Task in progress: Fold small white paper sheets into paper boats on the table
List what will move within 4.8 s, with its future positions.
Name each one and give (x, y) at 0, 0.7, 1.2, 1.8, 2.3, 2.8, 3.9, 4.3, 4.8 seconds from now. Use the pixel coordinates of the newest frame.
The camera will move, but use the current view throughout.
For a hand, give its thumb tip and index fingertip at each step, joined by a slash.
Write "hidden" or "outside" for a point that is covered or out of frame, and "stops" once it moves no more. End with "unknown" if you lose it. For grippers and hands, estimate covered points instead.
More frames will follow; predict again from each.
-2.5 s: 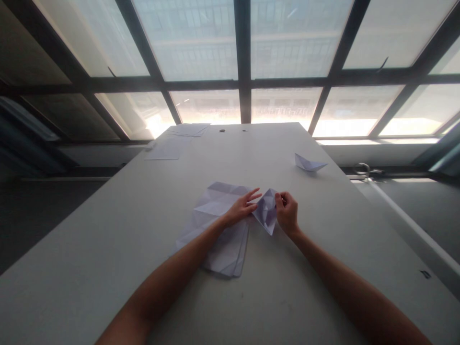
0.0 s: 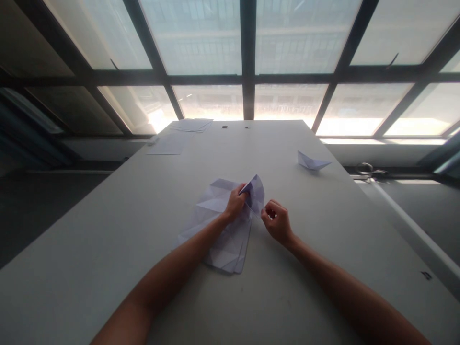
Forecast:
white paper boat / creased sheet: hidden (263, 200) (262, 196) (256, 189) (258, 188) (264, 206) (263, 198) (270, 198) (278, 195)
right hand: (263, 210)/(268, 216) (275, 196)/(278, 207) (273, 197)/(275, 205) (267, 204)/(267, 211) (276, 197)/(276, 197) (271, 195)/(269, 204) (276, 193)/(275, 203) (283, 192)/(278, 200) (291, 190)/(282, 197)

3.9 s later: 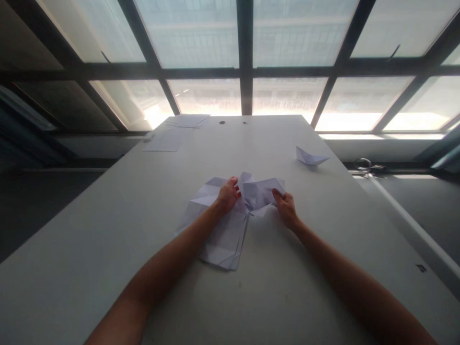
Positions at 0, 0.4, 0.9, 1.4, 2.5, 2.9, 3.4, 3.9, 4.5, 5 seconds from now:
white paper boat / creased sheet: (259, 194) (267, 193) (274, 190) (275, 191) (264, 194) (265, 192) (255, 189) (228, 242) (205, 223) (206, 228)
right hand: (273, 189)/(272, 199) (280, 187)/(275, 195) (288, 185)/(279, 193) (289, 186)/(281, 193) (278, 186)/(275, 192) (273, 194)/(271, 192) (285, 183)/(285, 188) (253, 193)/(254, 196) (229, 185)/(233, 185) (229, 185)/(233, 184)

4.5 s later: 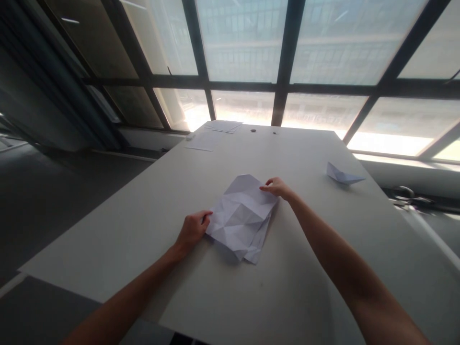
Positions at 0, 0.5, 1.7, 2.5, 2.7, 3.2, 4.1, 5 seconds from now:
white paper boat / creased sheet: (241, 217) (244, 221) (243, 205) stops
white paper boat / creased sheet: (344, 176) (344, 176) (344, 176) (348, 174) (339, 179) (288, 199) (291, 207) (290, 198)
left hand: (209, 216)/(214, 213) (234, 213)/(238, 205) (281, 192)/(275, 181) (280, 190)/(278, 184) (283, 186)/(280, 176) (282, 192)/(288, 190) (293, 192)/(294, 198) (284, 182)/(283, 186)
right hand: (261, 188)/(265, 188) (262, 188)/(264, 187) (240, 249)/(237, 227) (338, 183)/(339, 181) (324, 186)/(324, 182) (277, 213)/(274, 207) (305, 188)/(307, 195) (302, 197)/(299, 201)

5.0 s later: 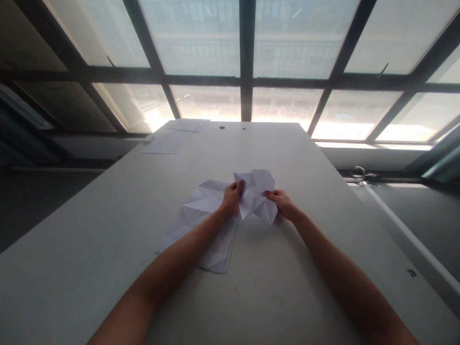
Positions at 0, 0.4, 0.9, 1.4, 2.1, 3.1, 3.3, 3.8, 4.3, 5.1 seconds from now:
white paper boat / creased sheet: (255, 196) (257, 190) (267, 183) (262, 182) (257, 203) (196, 234) (205, 229) stops
left hand: (245, 181)/(247, 185) (236, 176)/(236, 174) (251, 189)/(243, 174) (243, 180)/(245, 180) (228, 192)/(229, 189) (183, 220)/(187, 217) (219, 221)/(224, 206) (206, 216)/(204, 201) (207, 212)/(204, 198) (209, 214)/(209, 201)
right hand: (264, 193)/(264, 197) (271, 186)/(270, 192) (279, 184)/(278, 192) (277, 184)/(280, 193) (282, 188)/(281, 191) (230, 190)/(230, 186) (226, 196)/(226, 186) (228, 196)/(235, 184) (213, 236)/(213, 214) (219, 239)/(217, 219)

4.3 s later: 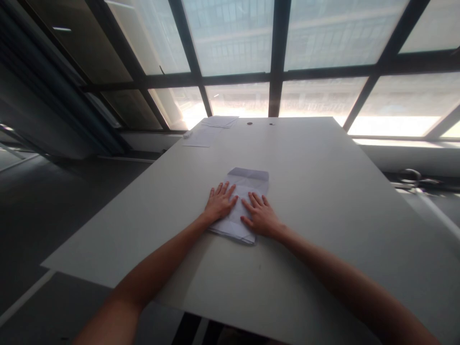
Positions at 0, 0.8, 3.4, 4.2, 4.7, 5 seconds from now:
left hand: (237, 197)/(235, 185) (239, 200)/(239, 189) outside unknown
right hand: (242, 219)/(242, 200) (248, 222)/(246, 204) (252, 221)/(249, 204) (257, 225)/(249, 210) (248, 212)/(246, 197) (240, 218)/(244, 201)

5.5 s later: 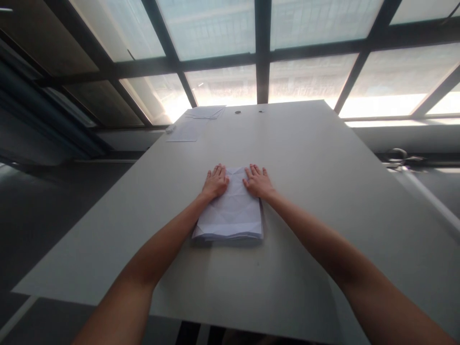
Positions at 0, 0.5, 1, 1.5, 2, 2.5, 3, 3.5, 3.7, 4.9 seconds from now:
white paper boat / creased sheet: (232, 203) (232, 203) (232, 203) (232, 198) (219, 203) (218, 201) (217, 201) (208, 196) (213, 188) (277, 189)
stack of creased white sheets: (231, 208) (231, 208) (231, 208) (231, 203) (218, 208) stops
left hand: (227, 176)/(225, 167) (236, 189)/(237, 177) (230, 176)/(227, 167) (232, 178)/(231, 169) (222, 183)/(223, 174) (221, 183)/(221, 174) (222, 181)/(222, 173) (211, 170)/(214, 163) (208, 166)/(211, 157) (270, 184)/(269, 173)
right hand: (245, 180)/(247, 169) (239, 187)/(236, 175) (251, 177)/(254, 165) (228, 212)/(226, 194) (240, 200)/(241, 185) (234, 200)/(231, 187) (234, 188)/(235, 185) (230, 184)/(232, 179) (239, 175)/(237, 179) (297, 176)/(297, 169)

